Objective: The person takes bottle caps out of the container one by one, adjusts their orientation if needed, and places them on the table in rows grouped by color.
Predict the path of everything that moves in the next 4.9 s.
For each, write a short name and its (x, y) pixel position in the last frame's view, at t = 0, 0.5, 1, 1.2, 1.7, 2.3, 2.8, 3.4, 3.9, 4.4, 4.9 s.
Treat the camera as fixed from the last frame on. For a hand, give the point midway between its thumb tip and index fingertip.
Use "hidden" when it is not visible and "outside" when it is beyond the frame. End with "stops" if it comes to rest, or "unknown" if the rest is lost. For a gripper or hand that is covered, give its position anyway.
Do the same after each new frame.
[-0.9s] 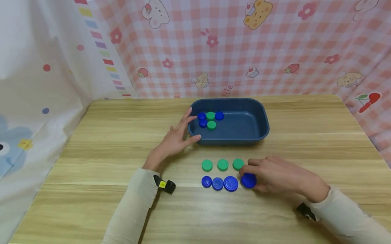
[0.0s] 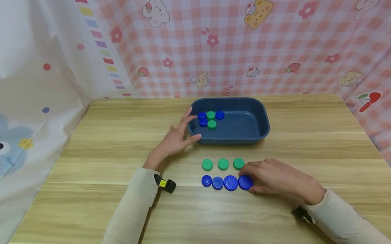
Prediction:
green bottle cap: (212, 124) (212, 124) (212, 124) (212, 124) (212, 124) (212, 124) (213, 125) (217, 127) (222, 125) (239, 128) (253, 145)
right hand: (240, 180) (242, 178) (241, 148) (238, 137) (228, 126) (212, 127) (211, 130) (214, 130) (219, 128) (236, 131) (248, 148)

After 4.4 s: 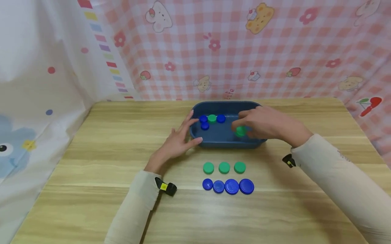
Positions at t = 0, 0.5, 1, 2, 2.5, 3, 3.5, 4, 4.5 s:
green bottle cap: (241, 131) (254, 148) (258, 160) (256, 166) stops
right hand: (237, 135) (250, 151) (255, 162) (253, 166) (252, 168) (252, 169) (253, 166) (251, 155) (233, 131)

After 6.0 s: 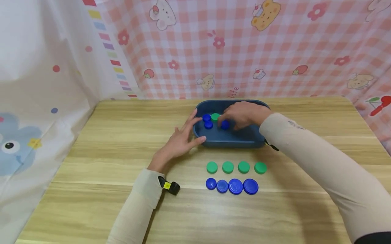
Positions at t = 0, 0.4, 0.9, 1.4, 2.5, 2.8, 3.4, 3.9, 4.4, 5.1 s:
small blue bottle cap: (225, 125) (225, 127) (228, 129) (229, 129) (256, 142) (262, 153) (266, 177) (268, 182) (266, 186) (264, 187)
right hand: (224, 129) (223, 131) (225, 134) (226, 133) (252, 149) (257, 159) (260, 180) (260, 184) stops

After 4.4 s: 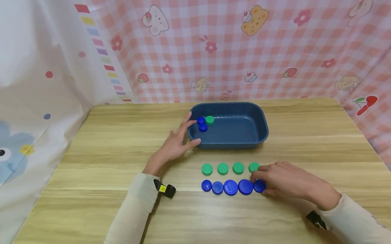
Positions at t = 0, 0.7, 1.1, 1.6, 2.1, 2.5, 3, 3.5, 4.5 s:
small blue bottle cap: (203, 127) (203, 127) (203, 127) (203, 127) (203, 127) (203, 127) (203, 127) (203, 127) (211, 131)
right hand: (253, 186) (253, 185) (254, 176) (249, 165) (237, 149) (225, 137) (209, 132) (203, 131) (208, 135)

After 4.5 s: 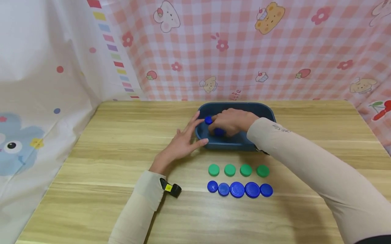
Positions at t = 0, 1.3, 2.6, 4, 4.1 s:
small blue bottle cap: (219, 131) (241, 127) (278, 170) (279, 190) (279, 190)
right hand: (216, 135) (237, 131) (272, 172) (271, 190) (271, 190)

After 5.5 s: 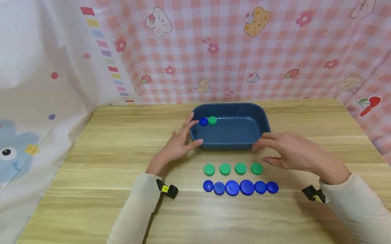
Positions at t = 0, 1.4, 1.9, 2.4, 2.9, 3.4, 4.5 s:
green bottle cap: (212, 120) (212, 121) (214, 122) (216, 126) (217, 126) (226, 125) (268, 146)
right hand: (253, 157) (211, 122) (212, 124) (214, 129) (214, 129) (222, 128) (263, 152)

